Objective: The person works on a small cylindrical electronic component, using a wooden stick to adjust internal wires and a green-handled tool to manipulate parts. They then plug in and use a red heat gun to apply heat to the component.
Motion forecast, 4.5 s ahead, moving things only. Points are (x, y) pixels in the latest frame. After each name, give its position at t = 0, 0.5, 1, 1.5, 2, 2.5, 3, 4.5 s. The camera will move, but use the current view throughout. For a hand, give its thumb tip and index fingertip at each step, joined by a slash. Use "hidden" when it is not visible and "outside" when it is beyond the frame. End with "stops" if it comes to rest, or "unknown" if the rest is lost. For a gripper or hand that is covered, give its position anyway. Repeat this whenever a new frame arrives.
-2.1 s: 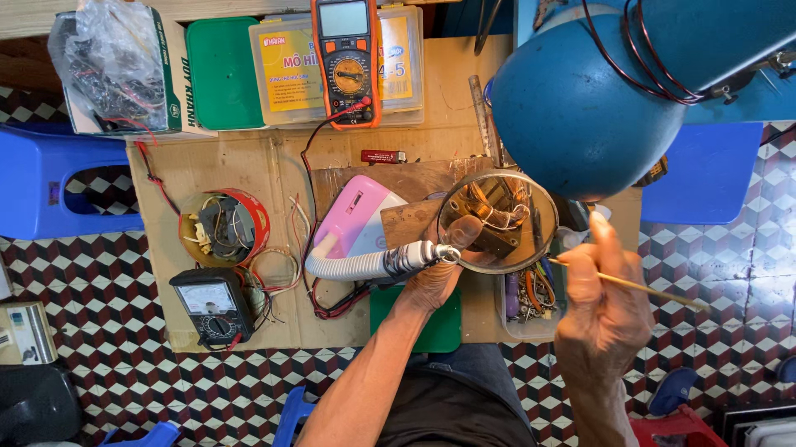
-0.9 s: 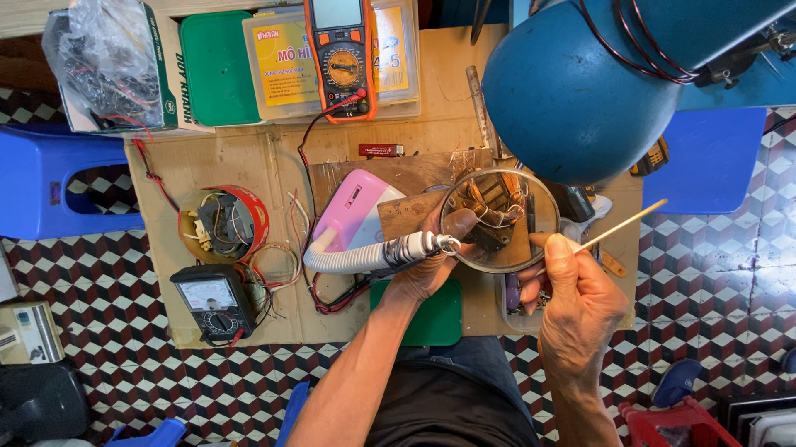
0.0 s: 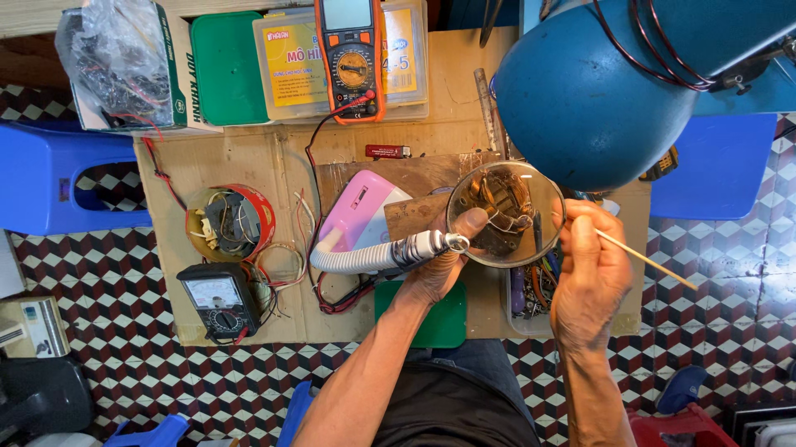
small motor stator with copper windings: (501, 211) (495, 213) (514, 240) (534, 250) (511, 242) (494, 220) (494, 204) (492, 202)
thin wooden stick: (632, 252) (642, 248) (692, 284) (681, 295) (663, 285) (594, 254) (571, 213) (549, 206)
left hand: (475, 220)/(487, 197) (466, 215)/(480, 192) (477, 210)/(544, 225) (504, 221)/(573, 236) (475, 216)/(534, 224) (470, 230)/(480, 208) (466, 217)/(474, 193) (485, 221)/(468, 188)
right hand: (585, 219)/(571, 207) (600, 230)/(607, 221) (653, 264)/(655, 255) (635, 274)/(627, 266) (617, 265)/(615, 258) (556, 238)/(552, 224) (539, 206)/(540, 197) (525, 197)/(522, 182)

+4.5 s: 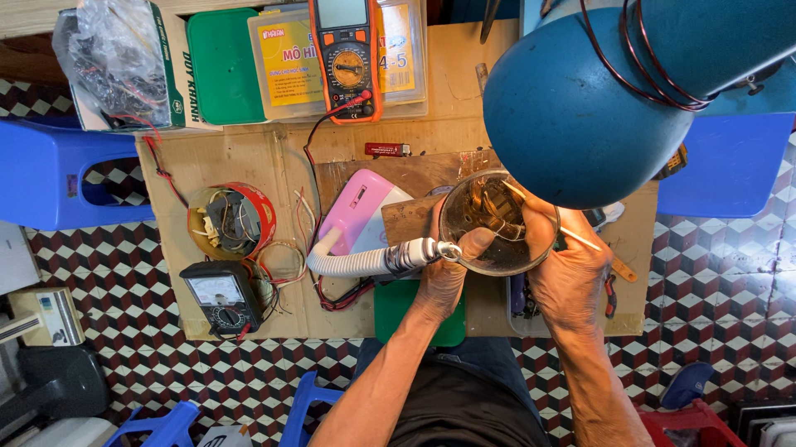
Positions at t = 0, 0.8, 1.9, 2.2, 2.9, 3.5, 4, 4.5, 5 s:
thin wooden stick: (553, 220) (564, 214) (563, 215) (564, 215) (565, 219) (575, 213) stops
left hand: (486, 234)/(471, 194) (486, 235)/(473, 191) (488, 233)/(471, 189) (482, 231)/(472, 187) (467, 235)/(482, 204) (470, 230)/(480, 207) (471, 228)/(478, 202) (476, 230)/(477, 197) (469, 226)/(475, 197)
right hand: (528, 211)/(527, 194) (537, 202)/(531, 197) (537, 204)/(535, 201) (537, 201)/(536, 195) (534, 206)/(535, 196) (538, 204)/(538, 184) (538, 203)/(536, 185) (539, 203)/(538, 189) (541, 204)/(543, 191)

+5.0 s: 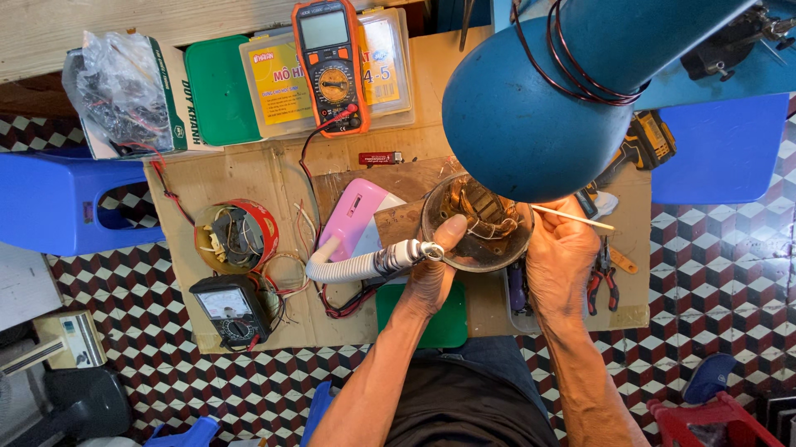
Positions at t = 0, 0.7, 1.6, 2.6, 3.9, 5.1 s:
small motor stator with copper windings: (483, 214) (480, 217) (480, 216) (478, 220) (479, 221) (457, 222)
thin wooden stick: (552, 212) (543, 221) (545, 218) (544, 218) (544, 220) (472, 249)
left hand: (453, 227)/(463, 202) (447, 230)/(467, 206) (453, 221)/(470, 202) (457, 223)/(449, 181) (457, 226)/(456, 179) (429, 217)/(459, 196)
right hand: (520, 203)/(521, 191) (512, 210)/(516, 207) (512, 207)/(514, 198) (514, 209)/(515, 207) (516, 212)/(517, 209) (477, 267)/(486, 280)

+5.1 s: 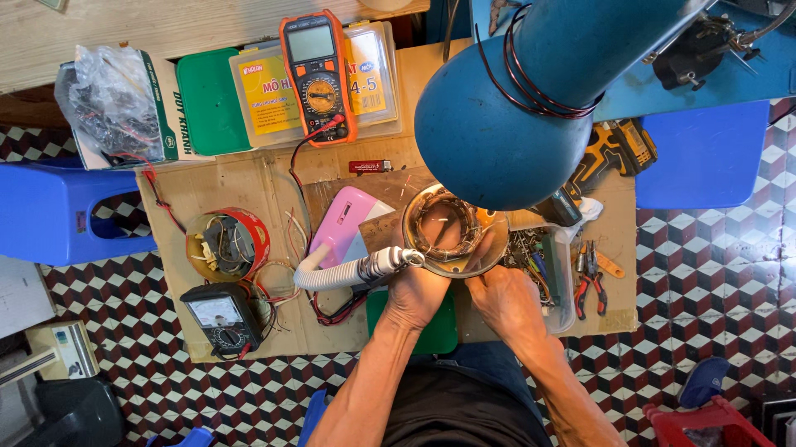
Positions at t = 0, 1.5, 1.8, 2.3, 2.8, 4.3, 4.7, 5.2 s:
small motor stator with copper windings: (448, 226) (432, 244) (433, 251) (438, 263) (453, 250) (441, 269) stops
thin wooden stick: (465, 253) (528, 257) (529, 267) (529, 285) (541, 331) (576, 277) (563, 282) (548, 265)
gooseneck magnifying glass with pink base: (386, 261) (386, 261) (389, 257) (389, 251) (389, 251) (387, 281) (343, 254) (337, 238)
left hand: (419, 220)/(450, 201) (390, 236)/(421, 214) (391, 238)/(422, 216) (405, 249)/(434, 233) (418, 243)/(440, 232) (408, 306)/(388, 281) (362, 270)/(339, 242) (362, 245)/(337, 221)
right hand: (471, 272)/(480, 285) (531, 275)/(529, 275) (494, 241)/(496, 239) (543, 319)/(541, 314) (542, 358)/(533, 348) (545, 289)/(524, 291) (536, 290)/(517, 291) (505, 281)/(500, 278)

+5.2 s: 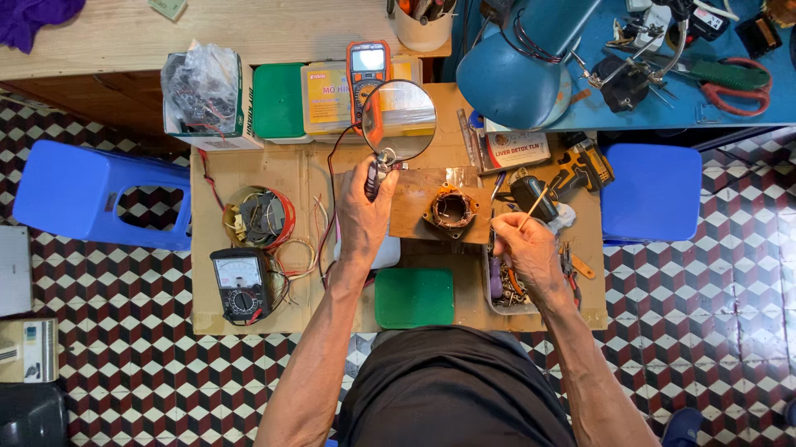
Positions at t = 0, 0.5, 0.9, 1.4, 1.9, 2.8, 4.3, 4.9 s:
thin wooden stick: (530, 211) (517, 203) (507, 196) (523, 196) (514, 196) (499, 197) (515, 188) (503, 175)
left hand: (395, 175)/(378, 159) (398, 222)/(388, 202) (455, 219)/(430, 201) (450, 214)/(439, 207) (442, 208)/(439, 206) (439, 210)/(436, 210) (437, 200)/(432, 198) (463, 197)/(459, 189)
right hand: (498, 223)/(494, 226) (485, 214)/(488, 196) (475, 209)/(474, 206) (487, 203)/(483, 203) (452, 206)/(458, 193) (471, 197)/(473, 196) (478, 192)/(477, 190) (470, 184)/(468, 186)

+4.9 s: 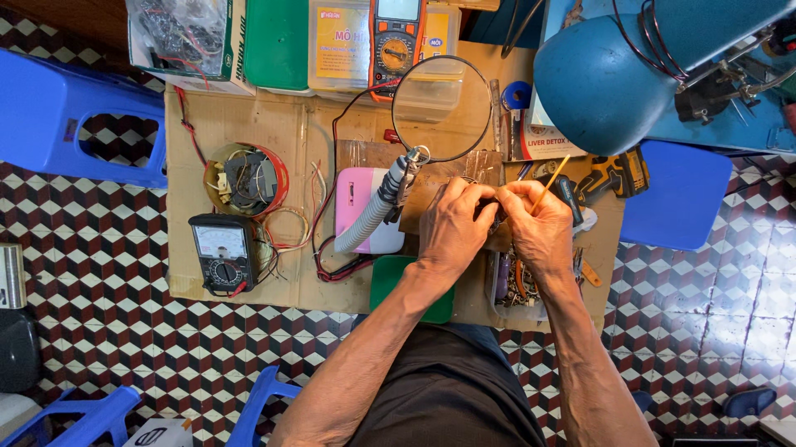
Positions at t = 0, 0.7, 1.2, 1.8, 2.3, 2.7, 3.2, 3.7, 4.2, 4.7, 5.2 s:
left hand: (494, 206)/(490, 197) (490, 197)/(487, 195) (487, 196)/(483, 195) (487, 196)/(482, 195) (474, 190)/(473, 182) (490, 205)/(485, 194) stops

